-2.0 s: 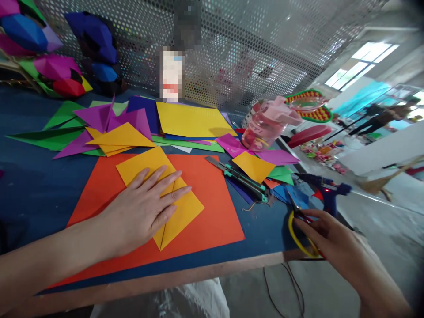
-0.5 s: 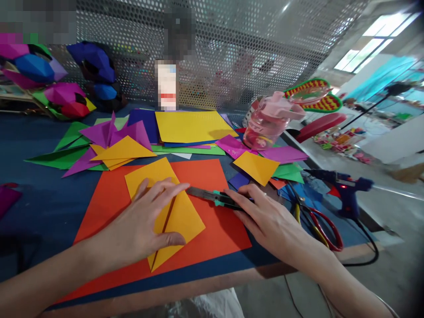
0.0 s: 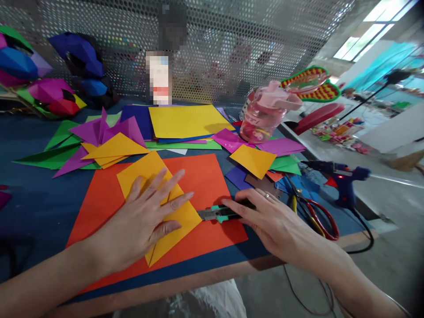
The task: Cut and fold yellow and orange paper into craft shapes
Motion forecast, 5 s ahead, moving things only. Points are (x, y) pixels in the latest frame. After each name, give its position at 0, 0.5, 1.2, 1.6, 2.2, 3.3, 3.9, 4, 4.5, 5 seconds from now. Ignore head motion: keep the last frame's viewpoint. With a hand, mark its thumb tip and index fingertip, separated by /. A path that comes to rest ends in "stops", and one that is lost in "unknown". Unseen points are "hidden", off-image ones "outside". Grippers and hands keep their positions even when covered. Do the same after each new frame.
green and black utility knife: (229, 211) (231, 219) (222, 197) (221, 198) (220, 203) (215, 213) (214, 222) (214, 223) (212, 228) (206, 234)
folded yellow-orange paper sheet: (159, 202) (162, 205) (148, 198) stops
left hand: (180, 221)/(194, 195) (184, 244)/(203, 212) (181, 223)/(198, 196) (178, 216)/(198, 197) stops
right hand: (255, 215)/(221, 202) (264, 223)/(225, 208) (249, 197)/(215, 188) (249, 200)/(213, 190) (246, 203)/(215, 194) (241, 218)/(211, 204) (248, 229)/(209, 212) (249, 229)/(208, 213) (244, 234)/(204, 218) (241, 238)/(199, 223)

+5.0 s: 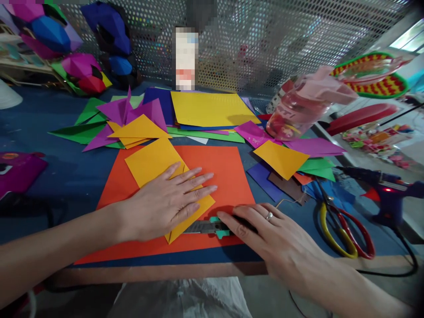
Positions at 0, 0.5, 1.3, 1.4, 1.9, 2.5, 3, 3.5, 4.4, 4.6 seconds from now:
green and black utility knife: (224, 227) (219, 229) (214, 235) (215, 244) (273, 176) (276, 184) stops
folded yellow-orange paper sheet: (167, 185) (167, 186) (167, 185) (167, 186) (168, 187) (168, 186) (167, 183) (170, 189) (181, 198) (182, 199)
yellow-orange paper triangle: hidden hidden hidden hidden hidden (190, 206) (189, 218) (124, 118) (116, 133) (116, 133)
left hand: (200, 205)/(216, 189) (200, 205)/(216, 188) (199, 204)/(216, 188) (199, 203)/(216, 188) (199, 203)/(214, 176) (193, 196)/(189, 159) (188, 214)/(180, 196) (114, 104)/(101, 84) (185, 207)/(195, 174) (189, 207)/(195, 177)
right hand: (262, 238)/(219, 215) (254, 236)/(214, 216) (244, 239)/(210, 223) (244, 245)/(211, 226) (288, 198)/(275, 170) (212, 201)/(200, 179) (207, 203)/(198, 182) (227, 193)/(206, 173) (196, 241)/(190, 194) (195, 254)/(190, 199)

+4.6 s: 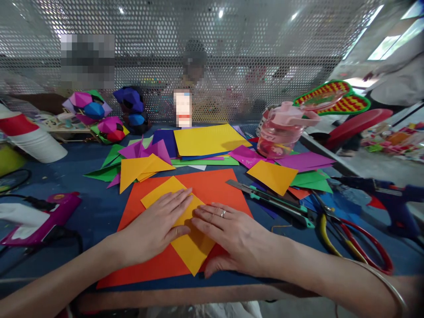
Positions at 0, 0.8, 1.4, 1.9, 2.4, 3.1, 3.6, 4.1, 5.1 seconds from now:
folded yellow-orange paper sheet: (185, 222) (177, 216) (180, 217) (178, 214) (186, 216) (180, 211) (182, 210) (176, 210) (175, 215)
left hand: (192, 229)/(196, 201) (177, 236)/(200, 213) (180, 226)/(180, 217) (177, 239)/(207, 223) (179, 234)/(201, 226) (181, 233)/(190, 223) (187, 222)/(188, 227) (186, 237)/(209, 223) (184, 237)/(202, 229)

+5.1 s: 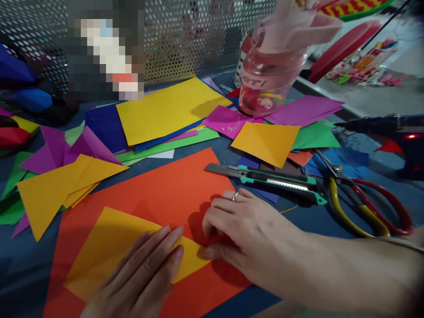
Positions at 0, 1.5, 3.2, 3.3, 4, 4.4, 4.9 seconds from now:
folded yellow-orange paper sheet: (132, 253) (97, 277) hidden hidden hidden hidden hidden
left hand: (156, 277)/(182, 252) (152, 269)/(161, 231) (44, 203)/(14, 209) (32, 200)/outside unknown
right hand: (204, 245)/(214, 238) (188, 258)/(183, 250) (91, 267)/(119, 228) (84, 282)/(125, 232) unknown

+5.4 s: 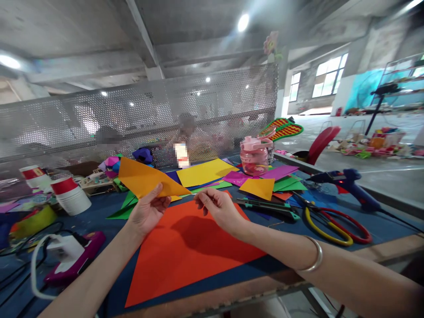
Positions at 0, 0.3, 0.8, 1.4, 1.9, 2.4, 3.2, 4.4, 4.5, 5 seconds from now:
folded yellow-orange paper sheet: (148, 181) (154, 182) (162, 186) (181, 197) (186, 188) (193, 191) (184, 233) (191, 236) stops
left hand: (164, 184)/(159, 186) (168, 189)/(165, 188) (178, 195)/(173, 190) (193, 209)/(191, 199) (184, 198)/(184, 200) (186, 197)/(192, 212) (203, 237)/(207, 242) (200, 242)/(206, 238) (200, 241)/(206, 239) (199, 242)/(203, 241)
right hand: (198, 192)/(196, 201) (195, 198)/(198, 205) (194, 199)/(197, 203) (194, 198)/(201, 211) (197, 192)/(200, 201) (197, 195)/(198, 193) (195, 228)/(196, 223) (216, 213)/(207, 211) (259, 201)/(248, 199) (322, 210)/(322, 202)

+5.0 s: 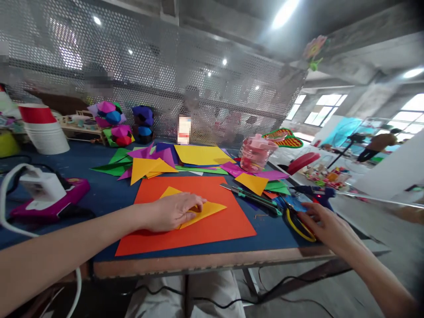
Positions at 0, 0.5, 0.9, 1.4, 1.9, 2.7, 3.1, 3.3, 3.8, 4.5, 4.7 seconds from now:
scissors with red and yellow handles: (298, 220) (307, 220) (261, 205) (199, 201) (215, 200) (243, 193) (244, 189) (222, 198) (239, 191) (235, 194) (216, 200)
folded yellow-orange paper sheet: (192, 207) (192, 208) (191, 208) (183, 205) (185, 206) (192, 209) (193, 207) (186, 207) (192, 207) (191, 207) (186, 207)
left hand: (198, 214)/(201, 214) (195, 213)/(200, 214) (195, 216)/(206, 205) (190, 222)/(199, 207) (191, 222)/(202, 202) (191, 221)/(208, 192) (189, 221)/(206, 190) (187, 222)/(203, 191) (191, 223)/(208, 189) (192, 211)/(207, 188) (192, 210)/(207, 192)
right hand: (300, 214)/(302, 208) (305, 220)/(306, 210) (249, 191)/(250, 192) (193, 191)/(197, 195) (202, 189)/(205, 193) (227, 181)/(229, 184) (224, 177)/(228, 180) (202, 187)/(207, 192) (223, 181)/(228, 185) (219, 185)/(226, 190) (204, 190)/(207, 192)

